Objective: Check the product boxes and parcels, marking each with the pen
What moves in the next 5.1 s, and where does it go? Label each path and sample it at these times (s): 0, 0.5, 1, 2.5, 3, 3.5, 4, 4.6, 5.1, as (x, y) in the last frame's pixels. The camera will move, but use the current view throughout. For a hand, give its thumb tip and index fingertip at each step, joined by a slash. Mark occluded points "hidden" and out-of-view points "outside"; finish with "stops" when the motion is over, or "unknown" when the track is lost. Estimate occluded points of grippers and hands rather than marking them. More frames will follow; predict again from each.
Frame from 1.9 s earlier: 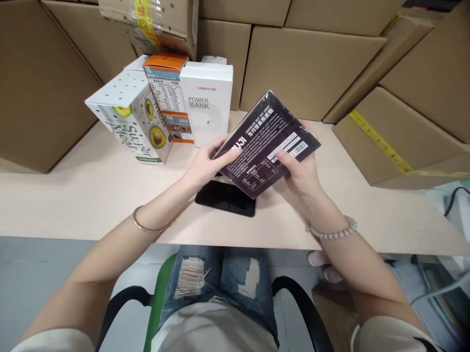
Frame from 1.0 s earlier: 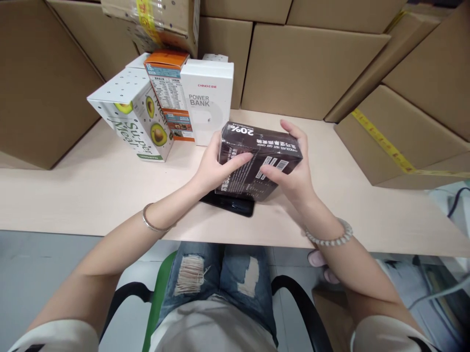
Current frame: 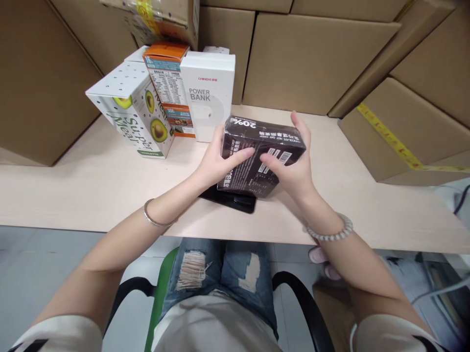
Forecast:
dark brown chocolate oat box: (261, 154) (260, 154) (259, 154) (226, 130) (243, 145) (244, 149) (239, 143) (240, 137) (229, 130)
black smartphone: (229, 199) (229, 199) (229, 199) (229, 199) (229, 199) (229, 199) (229, 199) (218, 192) (222, 194)
black pen: hidden hidden hidden (249, 164) (337, 139) (320, 139) (269, 141) (245, 163) (245, 163)
left hand: (256, 151)/(241, 128) (255, 165)/(248, 130) (256, 168)/(249, 140) (221, 141)/(215, 118) (232, 163)/(242, 147) (231, 165)/(239, 148) (227, 162)/(230, 140) (228, 155)/(229, 136) (226, 149)/(218, 126)
right hand: (259, 158)/(285, 115) (262, 161)/(272, 139) (261, 165)/(270, 145) (271, 156)/(266, 154) (274, 133)/(277, 142) (260, 139)/(267, 149) (262, 148)/(274, 161) (229, 212)/(238, 190) (244, 210)/(235, 186)

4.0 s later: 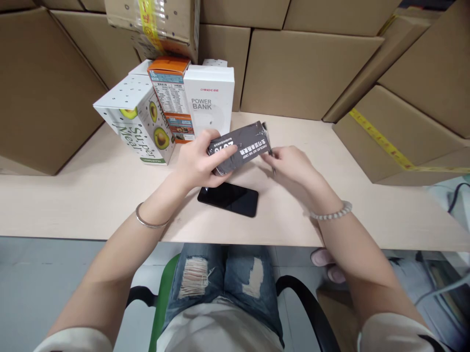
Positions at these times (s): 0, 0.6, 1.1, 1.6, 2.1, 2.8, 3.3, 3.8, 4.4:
dark brown chocolate oat box: (239, 149) (221, 141) hidden hidden hidden hidden hidden (225, 154) (277, 119)
black smartphone: (228, 198) (222, 197) (227, 199) (267, 136) (272, 124) (241, 198) (222, 203) stops
black pen: (269, 147) (247, 169) stops
left hand: (228, 167)/(231, 146) (229, 160)/(230, 143) (227, 155)/(219, 134) (226, 154)/(219, 132) (227, 157)/(220, 134) (229, 152)/(218, 127) (227, 148)/(217, 126) (230, 152)/(220, 129) (218, 142)/(220, 124)
right hand: (261, 153)/(274, 165) (232, 217)/(240, 195) (246, 214)/(236, 191) (263, 175)/(270, 124) (263, 175)/(278, 112) (259, 214)/(233, 184) (235, 221)/(221, 192) (246, 174)/(247, 142) (277, 134)/(290, 122)

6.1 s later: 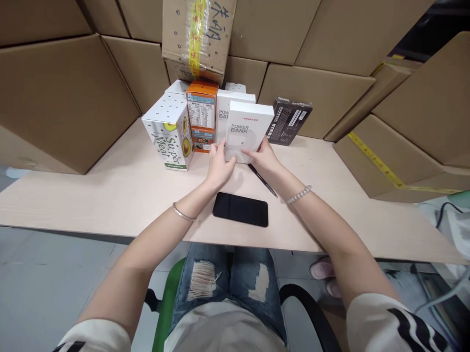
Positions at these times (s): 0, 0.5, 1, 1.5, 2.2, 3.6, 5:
black pen: (262, 180) (262, 180) (262, 180) (262, 180) (262, 180) hidden (275, 192)
white power bank box: (248, 132) (284, 145) (290, 147) (293, 150) (308, 135) (272, 141) (267, 138)
left hand: (233, 156)/(228, 137) (263, 166)/(251, 157) (263, 167)/(253, 157) (253, 167)/(252, 159) (262, 166)/(246, 158) (253, 156)/(243, 155) (252, 157)/(239, 153)

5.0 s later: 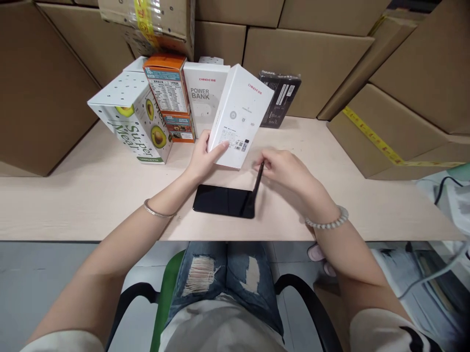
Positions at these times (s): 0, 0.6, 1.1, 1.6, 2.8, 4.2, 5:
black smartphone: (224, 201) (224, 201) (222, 198) (247, 142) (237, 174) (229, 200) (229, 200)
black pen: (258, 181) (240, 177) stops
white power bank box: (240, 116) (246, 119) (250, 116) (245, 104) hidden (280, 107) (269, 145)
right hand: (262, 167)/(259, 168) (234, 203)/(240, 191) (236, 211)/(229, 191) (248, 172)/(259, 129) (248, 195)/(238, 154) (266, 142)/(269, 127) (284, 136)/(282, 141)

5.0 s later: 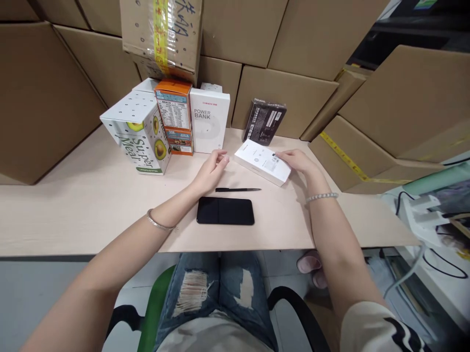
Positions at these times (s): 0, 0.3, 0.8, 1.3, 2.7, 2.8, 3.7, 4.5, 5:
black pen: (238, 190) (238, 190) (238, 190) (238, 190) (238, 190) (238, 190) (238, 190) (283, 183) (289, 175)
white power bank box: (263, 161) (257, 157) (267, 148) stops
white power bank box: (209, 120) (209, 120) (209, 120) (209, 120) (272, 151) (261, 148) (269, 152) (250, 160) (247, 171)
left hand: (228, 157)/(227, 154) (228, 157)/(227, 154) (226, 154)/(226, 154) (229, 161)/(228, 158) (242, 171)/(244, 152) (239, 169)/(230, 140) (244, 180)/(244, 152) (232, 170)/(231, 152) (237, 180)/(239, 165)
right hand: (275, 153)/(273, 157) (260, 167)/(260, 158) (268, 157)/(265, 145) (219, 141)/(224, 125) (245, 168)/(239, 159) (250, 169)/(245, 155) (251, 173)/(246, 163) (260, 179)/(268, 176) (249, 168)/(259, 169)

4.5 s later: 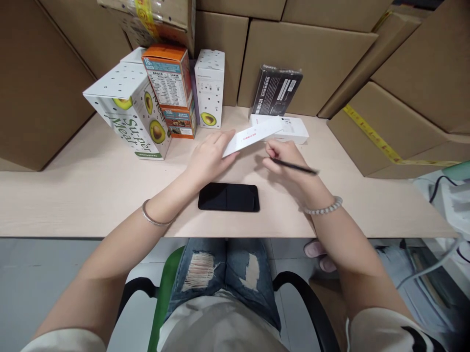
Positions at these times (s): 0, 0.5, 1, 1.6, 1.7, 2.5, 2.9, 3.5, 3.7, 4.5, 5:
black smartphone: (229, 197) (229, 197) (229, 197) (229, 197) (229, 197) (229, 197) (227, 197) (237, 168) (258, 136) (257, 140) (227, 195)
black pen: (292, 165) (300, 156) (300, 154) (299, 151) (303, 149) (231, 174) stops
white power bank box: (253, 138) (249, 151) (248, 150) (248, 150) (249, 151) (249, 147) (251, 147) (245, 136) (222, 144) (222, 146) (245, 140)
left hand: (235, 153)/(235, 133) (241, 164)/(243, 148) (239, 163)/(242, 146) (242, 163)/(243, 145) (243, 163)/(243, 146) (229, 157)/(234, 141) (228, 157)/(233, 142) (220, 147)/(223, 134) (223, 150)/(223, 136) stops
right hand: (267, 163)/(275, 159) (254, 149)/(266, 151) (254, 148)/(266, 152) (255, 148)/(265, 151) (255, 148)/(265, 151) (256, 172)/(251, 174) (236, 214)/(233, 189) (246, 187)/(240, 156) (255, 168)/(268, 127) (250, 173)/(260, 132) (238, 207)/(226, 185)

